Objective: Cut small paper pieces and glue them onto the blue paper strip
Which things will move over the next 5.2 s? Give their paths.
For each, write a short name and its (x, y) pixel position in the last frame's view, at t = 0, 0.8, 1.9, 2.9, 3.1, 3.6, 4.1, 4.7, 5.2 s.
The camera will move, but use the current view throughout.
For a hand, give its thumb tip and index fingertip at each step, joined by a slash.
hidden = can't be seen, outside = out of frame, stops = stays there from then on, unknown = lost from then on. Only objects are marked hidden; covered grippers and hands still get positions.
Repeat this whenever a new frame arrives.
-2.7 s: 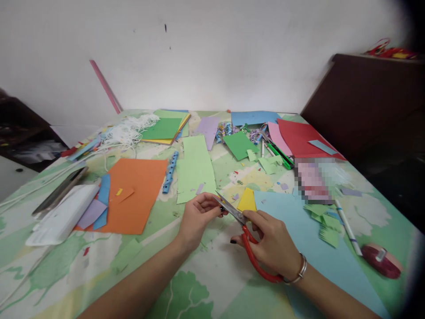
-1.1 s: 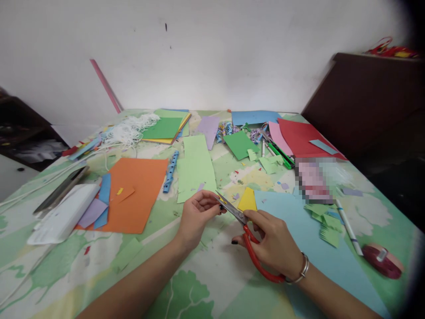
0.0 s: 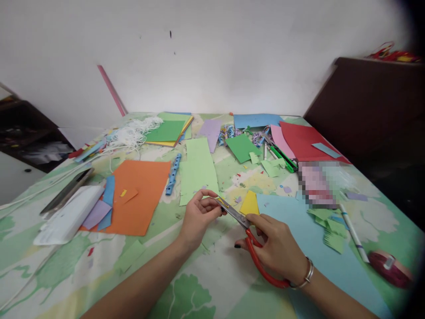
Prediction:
left hand: (224, 208)/(216, 198) (225, 208)/(215, 198) (222, 205)/(214, 197) (222, 206)/(214, 197) (222, 207)/(215, 198) (222, 208)/(215, 199) (223, 211)/(217, 200) (224, 207)/(224, 210) (223, 210)/(223, 211)
right hand: (239, 241)/(243, 221) (241, 240)/(243, 221) (241, 241)/(243, 222) (240, 242)/(244, 228) (240, 243)/(244, 228) (239, 242)/(242, 225) (236, 246)/(242, 232) (242, 247)/(243, 237) (242, 250)/(242, 239)

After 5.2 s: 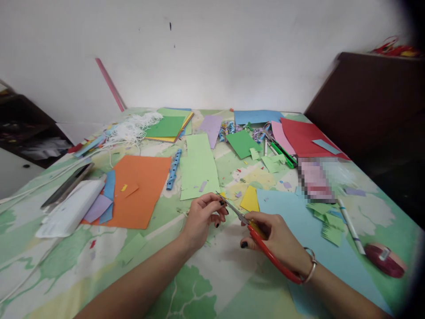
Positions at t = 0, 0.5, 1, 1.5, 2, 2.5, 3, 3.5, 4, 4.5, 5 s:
scissors with red and yellow handles: (251, 228) (251, 229) (250, 228) (250, 228) (248, 226) (248, 225) (251, 228) (247, 235) (248, 235) stops
left hand: (224, 204)/(224, 205) (225, 203)/(224, 207) (224, 203)/(222, 208) (224, 202)/(223, 207) (224, 200)/(231, 199) (223, 200)/(228, 201) (229, 204)/(223, 201) (225, 202)/(221, 201) (226, 201)/(222, 202) stops
right hand: (242, 242)/(243, 232) (240, 244)/(242, 232) (242, 245)/(242, 233) (241, 245)/(242, 234) (242, 232)/(245, 216) (241, 230)/(246, 215) (242, 238)/(241, 231) (235, 248)/(238, 237) (236, 248)/(240, 237) (238, 249)/(241, 235) (239, 250)/(242, 237)

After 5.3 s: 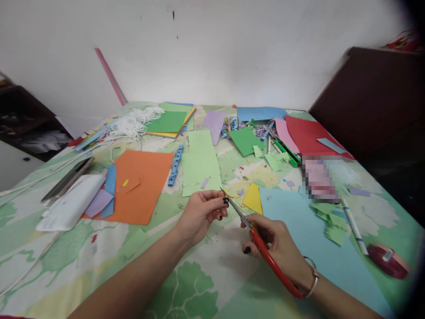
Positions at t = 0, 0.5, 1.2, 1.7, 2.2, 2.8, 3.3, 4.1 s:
scissors with red and yellow handles: (254, 232) (253, 231) (253, 231) (252, 231) (252, 228) (253, 229) (253, 228) (266, 199)
left hand: (229, 201)/(226, 202) (229, 202)/(226, 202) (228, 202)/(225, 202) (227, 202)/(223, 200) (226, 201)/(217, 195) (224, 200)/(216, 194) (223, 199)/(215, 192) (229, 200)/(219, 194)
right hand: (242, 247)/(245, 234) (242, 245)/(247, 236) (240, 244)/(245, 234) (241, 243)/(245, 233) (243, 242)/(245, 233) (244, 244)/(246, 234) (243, 243)/(246, 234) (270, 204)/(271, 190)

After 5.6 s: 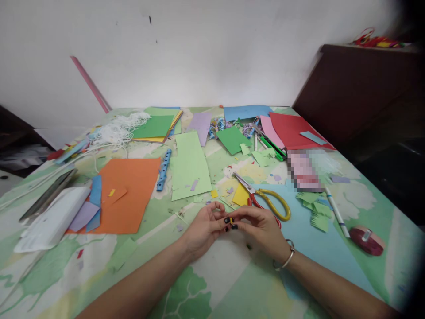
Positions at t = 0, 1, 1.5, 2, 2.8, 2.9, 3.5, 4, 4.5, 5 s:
small yellow paper piece: (214, 194) (214, 194) (214, 194) (214, 194) (214, 193) (214, 193) (213, 193) (226, 211) (228, 222) (231, 217)
left hand: (233, 221)/(224, 211) (232, 215)/(220, 211) (232, 214)/(220, 210) (222, 212)/(219, 207) (211, 195)/(212, 193) (210, 195)/(212, 192) (209, 197)/(214, 195) (228, 217)/(222, 207) (234, 231)/(224, 218) (235, 226)/(231, 221)
right hand: (233, 223)/(228, 217) (236, 217)/(232, 214) (235, 216)/(232, 214) (238, 222)/(235, 223) (239, 220)/(231, 219) (239, 219)/(231, 216) (238, 220)/(230, 217) (241, 217)/(232, 213) (237, 225)/(231, 231) (236, 221)/(234, 220)

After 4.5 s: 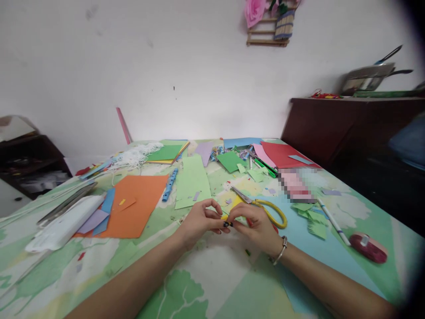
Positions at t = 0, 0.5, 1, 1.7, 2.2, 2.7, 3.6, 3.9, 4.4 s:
small yellow paper piece: (225, 218) (228, 215) (228, 215) (228, 216) (229, 218) (228, 217) (228, 214) (222, 208) (213, 199)
left hand: (230, 224)/(222, 215) (232, 220)/(227, 218) (230, 220)/(225, 220) (229, 218)/(222, 217) (229, 221)/(224, 218) (229, 222)/(225, 217) (230, 218)/(227, 218) (226, 209)/(219, 211) (215, 200)/(213, 198)
right hand: (233, 221)/(228, 225) (232, 217)/(230, 217) (231, 217)/(233, 214) (232, 217)/(230, 216) (233, 218)/(232, 222) (231, 217)/(232, 223) (235, 215)/(233, 219) (252, 209)/(254, 202) (259, 215)/(257, 198)

